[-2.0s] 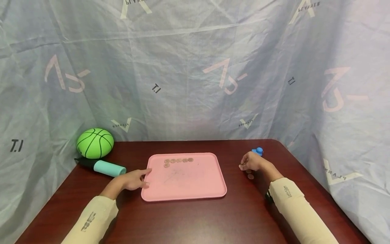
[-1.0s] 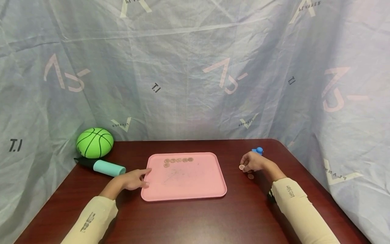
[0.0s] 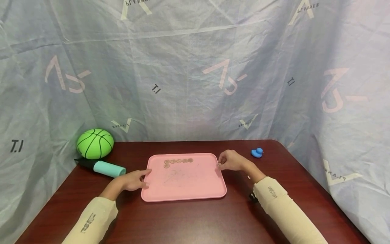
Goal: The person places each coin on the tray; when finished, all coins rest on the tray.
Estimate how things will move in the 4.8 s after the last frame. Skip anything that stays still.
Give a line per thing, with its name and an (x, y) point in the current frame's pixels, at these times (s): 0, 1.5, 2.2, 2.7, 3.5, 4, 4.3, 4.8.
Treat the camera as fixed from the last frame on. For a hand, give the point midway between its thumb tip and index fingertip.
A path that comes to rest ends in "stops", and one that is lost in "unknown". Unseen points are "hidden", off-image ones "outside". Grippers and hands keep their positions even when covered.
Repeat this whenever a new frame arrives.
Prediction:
bronze coin: (219, 165) (179, 167) (173, 167) stops
right hand: (221, 167) (183, 168) (176, 167) (176, 168) (175, 167) (178, 165) (189, 162) (214, 160)

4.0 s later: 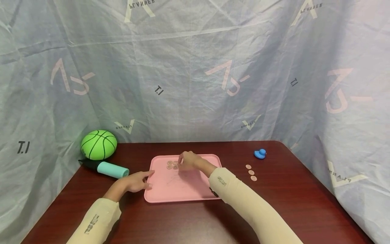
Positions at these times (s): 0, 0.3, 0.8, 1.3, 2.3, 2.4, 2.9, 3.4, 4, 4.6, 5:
bronze coin: (251, 172) (251, 172) (251, 172) (251, 172) (251, 172) (251, 172) (250, 172) (250, 171) (249, 171) (237, 169) (225, 167)
right hand: (181, 166) (192, 163) (216, 161) (237, 165) (253, 172) (253, 173) (254, 174) (252, 172) (251, 174) (238, 170) (227, 169)

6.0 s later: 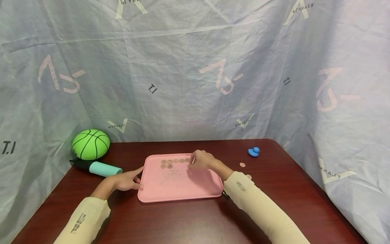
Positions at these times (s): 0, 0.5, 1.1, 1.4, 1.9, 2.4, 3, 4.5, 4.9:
bronze coin: (190, 165) (182, 165) (177, 167) stops
right hand: (192, 167) (184, 165) (180, 168) (178, 167) (178, 167) (184, 162) (210, 161) (244, 164) (244, 165)

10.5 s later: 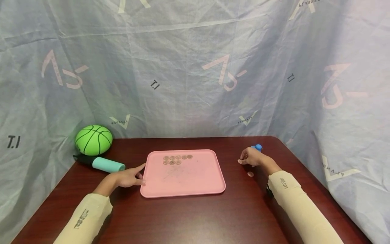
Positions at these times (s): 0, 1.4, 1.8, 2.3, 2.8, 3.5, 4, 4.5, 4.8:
bronze coin: (239, 161) (237, 160) (237, 160) (236, 161) (234, 161) (218, 157) (201, 158) (193, 162) (189, 162)
right hand: (242, 162) (238, 162) (239, 162) (239, 163) (236, 162) (219, 158) (202, 158) (196, 163) (193, 161)

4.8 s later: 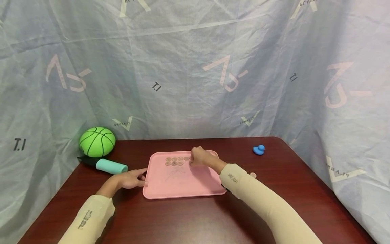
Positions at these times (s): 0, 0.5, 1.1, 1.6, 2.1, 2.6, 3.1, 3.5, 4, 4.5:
bronze coin: (253, 175) (253, 175) (253, 175) (253, 175) (253, 175) (252, 174) (252, 174) (251, 174) (247, 175) (226, 166)
right hand: (195, 162) (189, 162) (207, 158) (242, 169) (254, 174) (254, 175) (254, 176) (253, 176) (249, 176) (228, 168)

